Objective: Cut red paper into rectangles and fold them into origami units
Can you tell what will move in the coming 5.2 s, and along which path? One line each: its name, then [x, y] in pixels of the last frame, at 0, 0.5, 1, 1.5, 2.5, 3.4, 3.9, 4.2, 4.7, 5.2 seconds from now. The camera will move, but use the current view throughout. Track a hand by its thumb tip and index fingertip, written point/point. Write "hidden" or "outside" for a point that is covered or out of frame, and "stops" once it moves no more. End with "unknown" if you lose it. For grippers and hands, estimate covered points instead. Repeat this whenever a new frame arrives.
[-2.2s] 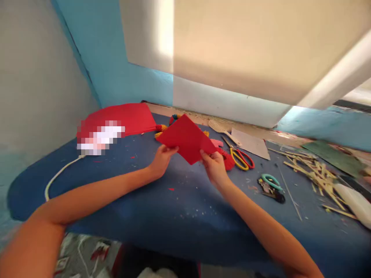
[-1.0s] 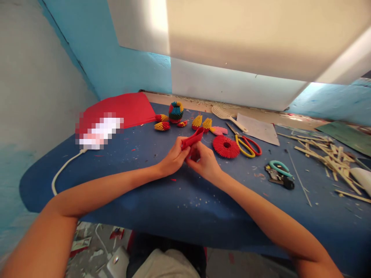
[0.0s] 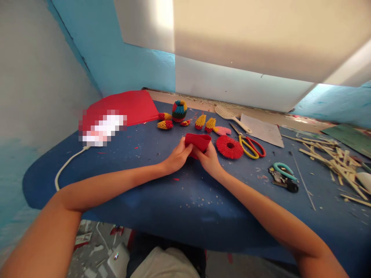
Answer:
red paper sheets: [198, 142] [197, 142] [193, 139] [192, 140] [198, 151] [176, 123] [164, 111] [164, 111] [170, 115] [176, 118]
scissors with red and yellow handles: [246, 142] [246, 142] [246, 142] [246, 142] [246, 142] [264, 117] [200, 148] [200, 149] [201, 146] [203, 146]
left hand: [192, 143]/[195, 140] [191, 143]/[195, 140] [190, 135]/[192, 133] [191, 137]/[193, 134] [198, 147]/[200, 142] [170, 125]/[174, 121] [158, 115]/[161, 109] [158, 115]/[162, 110] [165, 119]/[167, 115] [170, 121]/[172, 117]
right hand: [193, 145]/[193, 138] [192, 146]/[194, 140] [202, 138]/[200, 138] [200, 139]/[199, 140] [210, 134]/[207, 140] [255, 123]/[252, 128] [231, 145]/[194, 171] [228, 146]/[195, 174] [228, 144]/[194, 166] [231, 145]/[192, 166]

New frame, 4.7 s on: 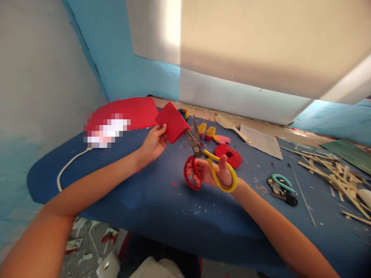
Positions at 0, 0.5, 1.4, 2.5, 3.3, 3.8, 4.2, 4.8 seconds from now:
red paper sheets: [172, 122] [178, 125] [178, 122] [190, 137] [186, 131] [188, 137] [193, 159] [196, 170]
scissors with red and yellow handles: [200, 153] [201, 153] [206, 150] [210, 151] [223, 141] [248, 151] [254, 154] [254, 154]
left hand: [167, 125]/[170, 121] [172, 127]/[174, 123] [171, 124]/[171, 121] [184, 138]/[186, 132] [180, 134]/[182, 129] [182, 138]/[184, 133] [189, 158]/[196, 153] [192, 166]/[202, 162]
right hand: [226, 152]/[192, 172] [228, 154]/[190, 171] [226, 153]/[202, 167] [234, 151]/[198, 167] [236, 145]/[213, 153] [247, 154]/[255, 156] [218, 150]/[211, 153] [209, 154]/[203, 161]

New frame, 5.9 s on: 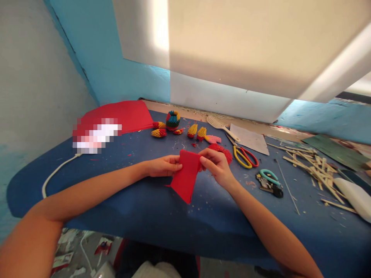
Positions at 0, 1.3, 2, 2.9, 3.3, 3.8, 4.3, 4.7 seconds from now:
red paper sheets: [187, 170] [188, 150] [184, 153] [185, 154] [184, 152] [183, 161] [183, 152] [180, 145]
left hand: [183, 167]/[192, 165] [181, 153]/[180, 145] [178, 152]/[178, 150] [183, 154]/[185, 153] [183, 151]/[185, 151] [188, 159]/[187, 158] [184, 150]/[184, 150] [180, 145]/[177, 149]
right hand: [199, 157]/[197, 162] [193, 153]/[193, 148] [193, 157]/[197, 157] [186, 160]/[186, 159] [185, 155]/[186, 157] [191, 151]/[195, 163] [187, 155]/[191, 166] [234, 146]/[238, 145]

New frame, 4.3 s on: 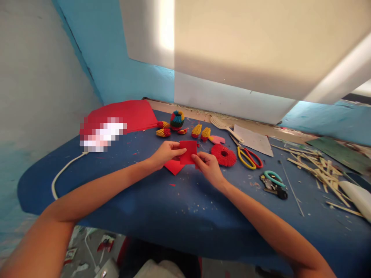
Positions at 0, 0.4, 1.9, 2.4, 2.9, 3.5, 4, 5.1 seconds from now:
red paper sheets: [188, 152] [186, 145] [169, 124] [168, 123] [179, 135] stops
scissors with red and yellow handles: [244, 152] [242, 151] hidden hidden [197, 157] stops
left hand: [190, 150]/[189, 150] [185, 145]/[182, 149] [165, 126]/[166, 126] [165, 124]/[165, 125] [177, 137]/[177, 140] [175, 136]/[174, 141] [174, 135]/[174, 139] [174, 136]/[173, 142]
right hand: [192, 155]/[195, 166] [238, 147]/[242, 146] unknown

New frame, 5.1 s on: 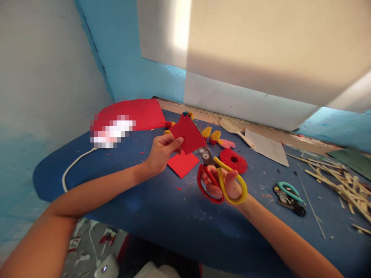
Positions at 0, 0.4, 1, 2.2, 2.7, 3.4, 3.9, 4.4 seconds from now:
red paper sheets: [188, 135] [195, 147] [194, 143] [200, 159] [199, 162] [193, 165] [196, 164] [193, 160]
scissors with red and yellow handles: [209, 161] [212, 163] [201, 160] stops
left hand: [184, 139]/[182, 144] [192, 150]/[188, 158] [192, 147]/[191, 151] [194, 160]/[194, 160] [196, 167]/[192, 168] [189, 168]/[184, 170] [194, 163]/[195, 168] [194, 157]/[196, 163]
right hand: [236, 171]/[204, 180] [236, 166]/[207, 178] [205, 161]/[206, 155] [202, 165]/[204, 167] [197, 171]/[198, 169] [195, 168]/[193, 166] [200, 163]/[200, 168] [197, 165]/[198, 173]

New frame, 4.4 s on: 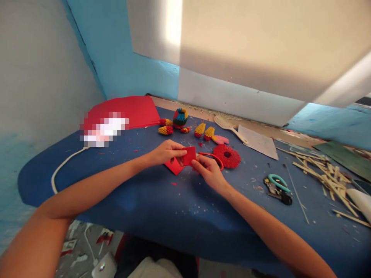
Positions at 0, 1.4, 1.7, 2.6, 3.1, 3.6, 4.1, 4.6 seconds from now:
red paper sheets: [187, 156] [164, 124] [165, 124] [183, 143] [180, 140] [164, 146] hidden hidden
red paper rectangles: [174, 166] [174, 166] [174, 166] [174, 166] [174, 166] [174, 166] [179, 159] [181, 162]
scissors with red and yellow handles: [203, 157] [199, 160] [200, 160] [201, 162] [201, 163] [223, 146] [218, 143] [248, 153]
left hand: [188, 153]/[190, 159] [162, 119]/[165, 127] [162, 118]/[165, 128] [176, 141]/[179, 149] [174, 139]/[177, 147] [168, 139]/[162, 141] [176, 151]/[185, 146] [177, 155]/[185, 151]
right hand: [191, 161]/[193, 169] [225, 167]/[193, 178] [229, 163]/[190, 182] unknown

